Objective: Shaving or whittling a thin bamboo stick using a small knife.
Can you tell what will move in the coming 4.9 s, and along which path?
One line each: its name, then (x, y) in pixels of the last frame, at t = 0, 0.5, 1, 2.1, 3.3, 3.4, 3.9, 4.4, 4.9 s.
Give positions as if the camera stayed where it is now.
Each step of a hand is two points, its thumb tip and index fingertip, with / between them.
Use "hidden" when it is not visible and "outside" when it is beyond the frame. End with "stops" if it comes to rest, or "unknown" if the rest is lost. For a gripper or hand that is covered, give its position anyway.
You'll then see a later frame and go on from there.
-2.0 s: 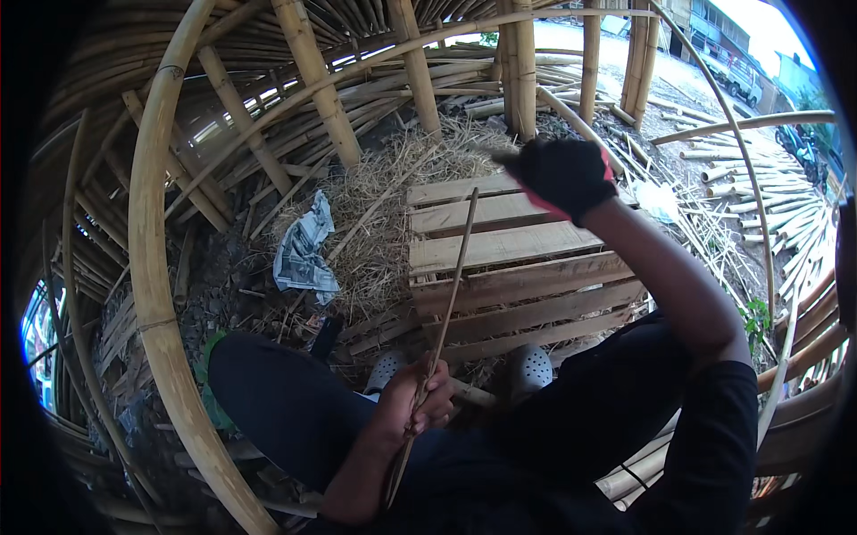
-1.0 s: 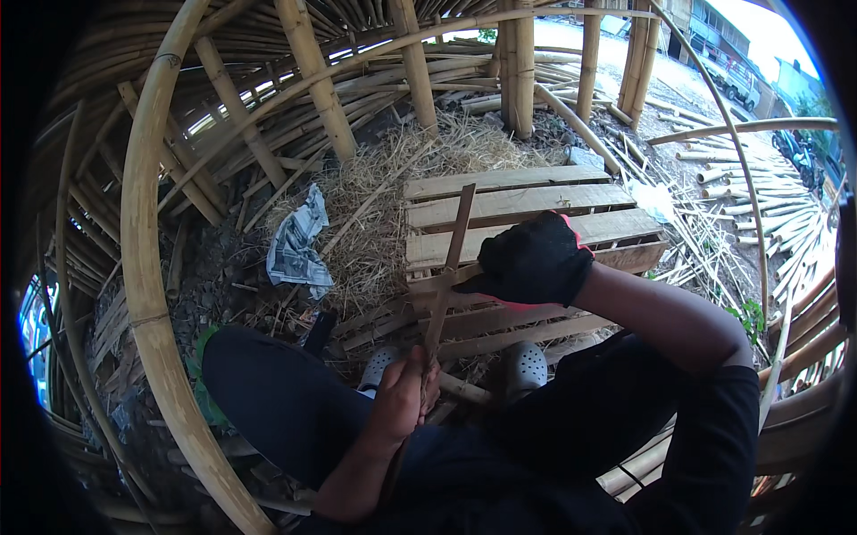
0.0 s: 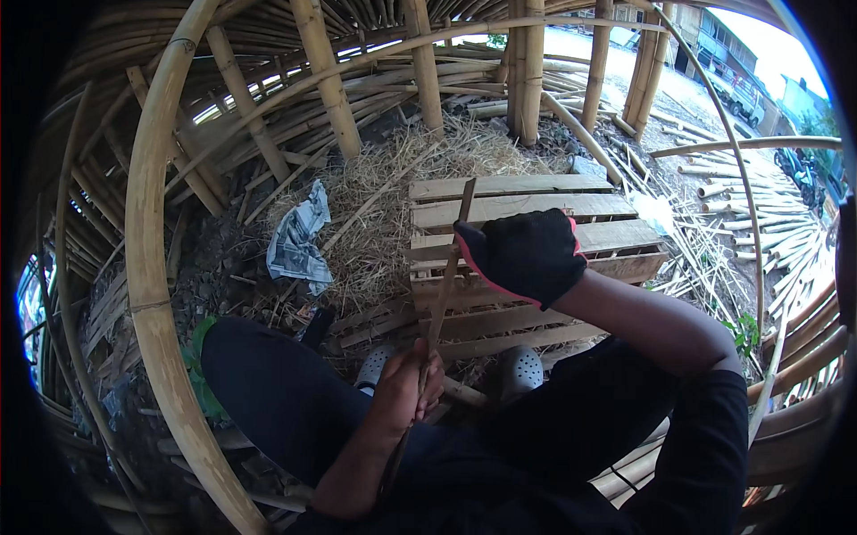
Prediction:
small green-handled knife: (447, 251) (465, 223) (495, 197) (466, 222) (463, 263) (448, 314) (448, 313) (505, 177) (497, 203)
left hand: (419, 336)/(435, 372) (423, 343)/(435, 377) (417, 345)/(428, 378) (420, 351)/(422, 373) (410, 343)/(431, 377) (418, 352)/(435, 387) (424, 349)/(442, 387) (425, 355)/(431, 384) (428, 354)/(426, 388)
right hand: (463, 245)/(489, 251) (482, 196)/(486, 192) (511, 179)/(536, 218) (478, 212)/(507, 216) (478, 252)/(494, 243) (474, 265)/(484, 253) (472, 261)/(479, 250) (525, 166)/(538, 184) (513, 209)/(523, 224)

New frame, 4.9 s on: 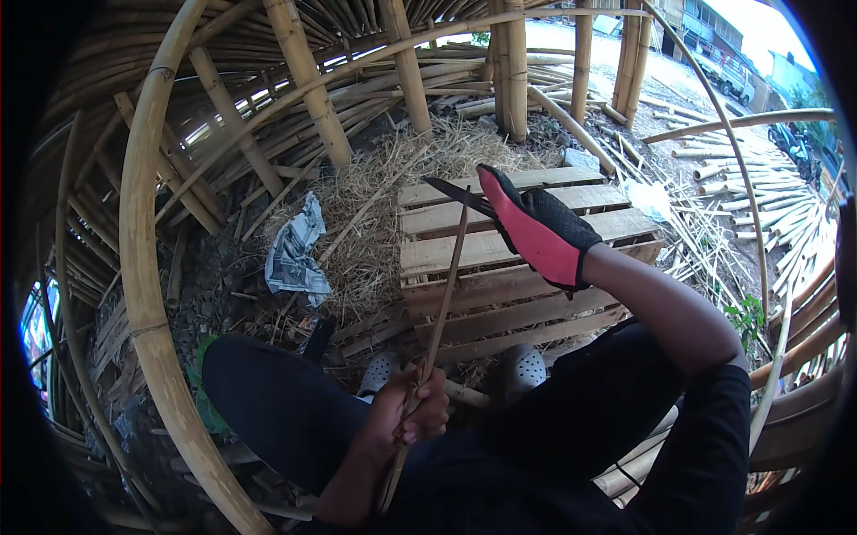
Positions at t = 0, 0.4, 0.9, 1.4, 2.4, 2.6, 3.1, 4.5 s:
thin bamboo stick: (434, 345) (428, 349) (438, 342) (434, 342) (438, 344) (435, 344) (439, 340) (459, 327)
small green-handled knife: (479, 203) (474, 204) (461, 266) (455, 250) (449, 285) (439, 289) (447, 286) (463, 278)
left hand: (420, 360)/(419, 394) (417, 355)/(425, 386) (416, 353)/(434, 387) (412, 351)/(433, 385) (415, 350)/(437, 383) (412, 353)/(434, 382) (416, 350)/(439, 382) (429, 354)/(443, 399)
right hand: (495, 209)/(509, 223) (485, 176)/(508, 226) (467, 224)/(492, 255) (478, 211)/(488, 213) (465, 252)/(468, 224) (458, 284)/(440, 241) (456, 254)/(454, 242) (498, 287)/(468, 247)

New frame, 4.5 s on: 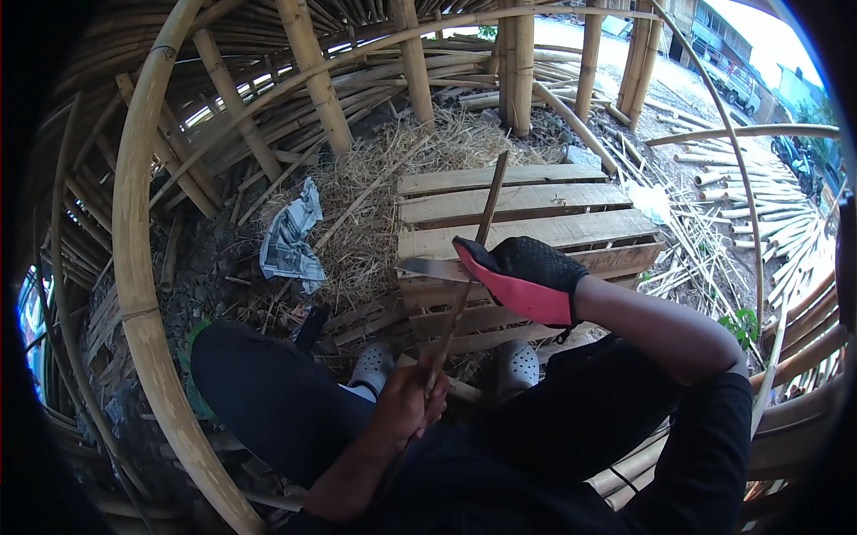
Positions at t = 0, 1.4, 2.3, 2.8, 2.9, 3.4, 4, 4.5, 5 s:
small green-handled knife: (458, 272) (451, 286) (446, 281) (443, 282) (441, 282) (441, 286) (452, 284) (471, 269) (456, 271)
right hand: (494, 282)/(465, 240) (446, 261)/(472, 307) (453, 300)/(469, 268) (461, 289)/(480, 273) (458, 292)/(480, 279) (470, 299)/(460, 288) (489, 285)/(472, 281) (477, 267)/(491, 278) (471, 256)/(490, 311)

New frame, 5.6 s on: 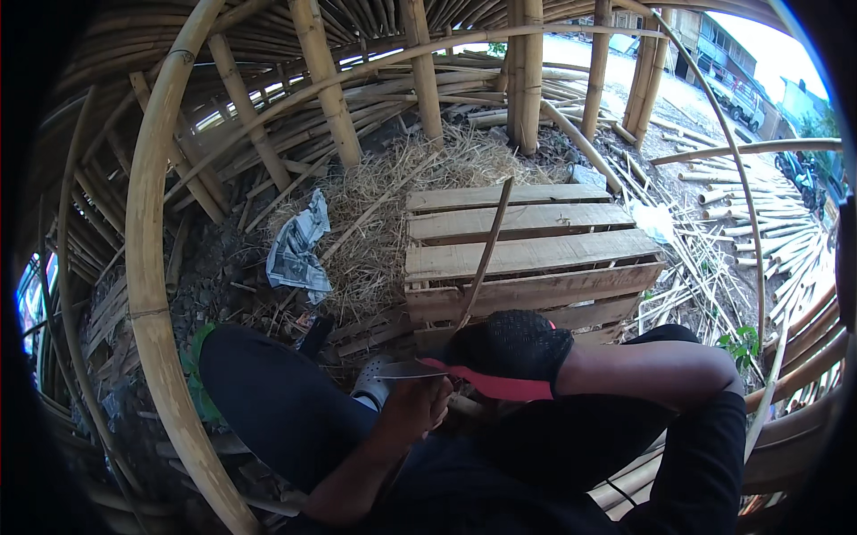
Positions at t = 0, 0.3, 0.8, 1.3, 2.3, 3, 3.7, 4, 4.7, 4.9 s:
thin bamboo stick: (462, 324) (454, 329) (454, 329) (455, 330) (451, 339) (449, 341) (451, 334) (447, 332) stops
small green-handled knife: (428, 368) (467, 253) (513, 217) (518, 257) stops
left hand: (434, 360)/(442, 396) (423, 356)/(435, 398) (422, 361)/(435, 401) (426, 362)/(438, 401) (423, 360)/(437, 401) (423, 361)/(437, 403) (422, 361)/(440, 401) (420, 360)/(438, 399) stops
right hand: (460, 367)/(453, 356) (484, 260)/(481, 265) (515, 223)/(524, 226) (512, 225)/(535, 237) (463, 335)/(468, 315) (458, 321)/(474, 305) (497, 283)/(462, 311) (484, 329)/(448, 307) (471, 298)/(488, 334) (479, 288)/(490, 317)

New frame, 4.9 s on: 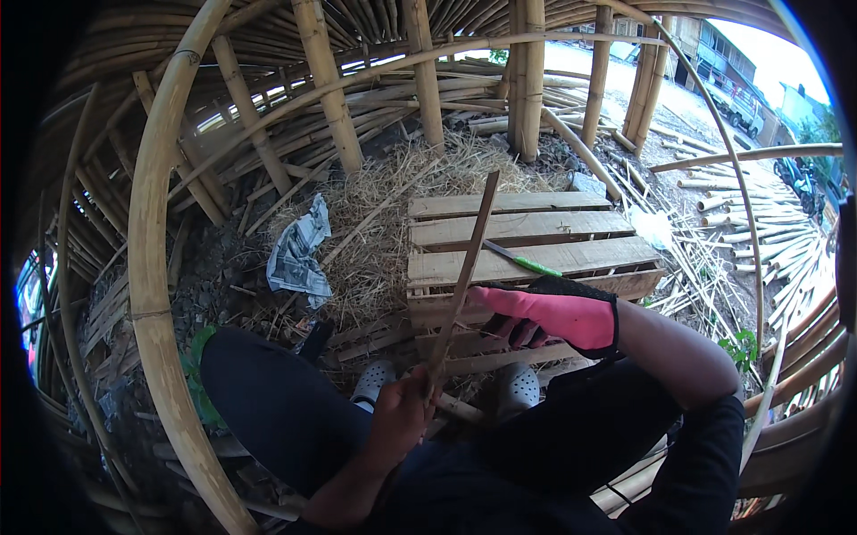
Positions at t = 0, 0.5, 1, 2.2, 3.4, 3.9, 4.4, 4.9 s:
right hand: (484, 292)/(492, 322) (490, 357)/(462, 350) (488, 366)/(463, 357) (488, 303)/(531, 269) (470, 341)/(477, 323) (474, 387)/(474, 337) (468, 350)/(476, 333) (467, 367)/(492, 329)

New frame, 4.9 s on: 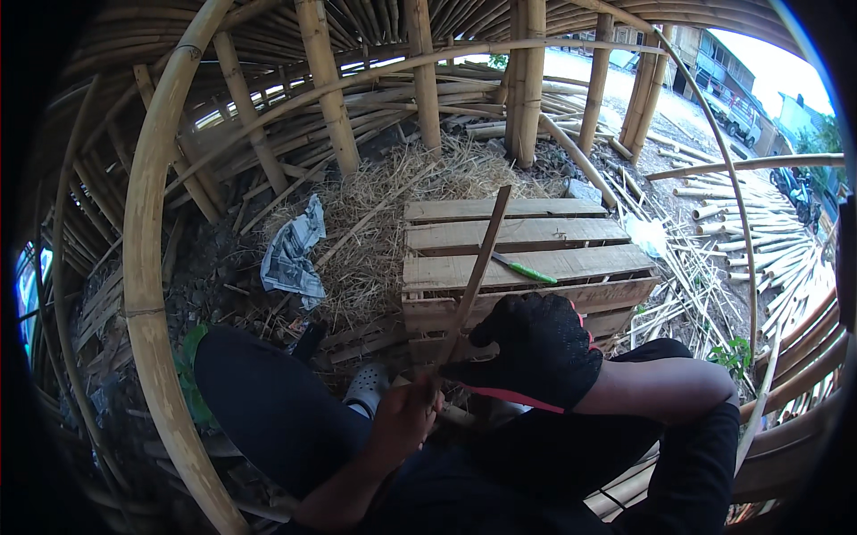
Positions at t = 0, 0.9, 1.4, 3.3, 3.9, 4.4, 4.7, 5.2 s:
thin bamboo stick: (450, 342) (449, 339) (446, 338) (451, 336) (451, 331) (455, 339) (457, 339) (435, 330)
small green-handled knife: (522, 269) (522, 269) (522, 269) (522, 269) (522, 269) (522, 269) (522, 269) (505, 260)
right hand: (462, 372)/(487, 335) (489, 311)/(487, 296) (470, 339)/(474, 326) (484, 336)/(471, 322) (476, 354)/(446, 332) (464, 331)/(464, 333) (469, 331)/(470, 332) (514, 254)/(516, 273)

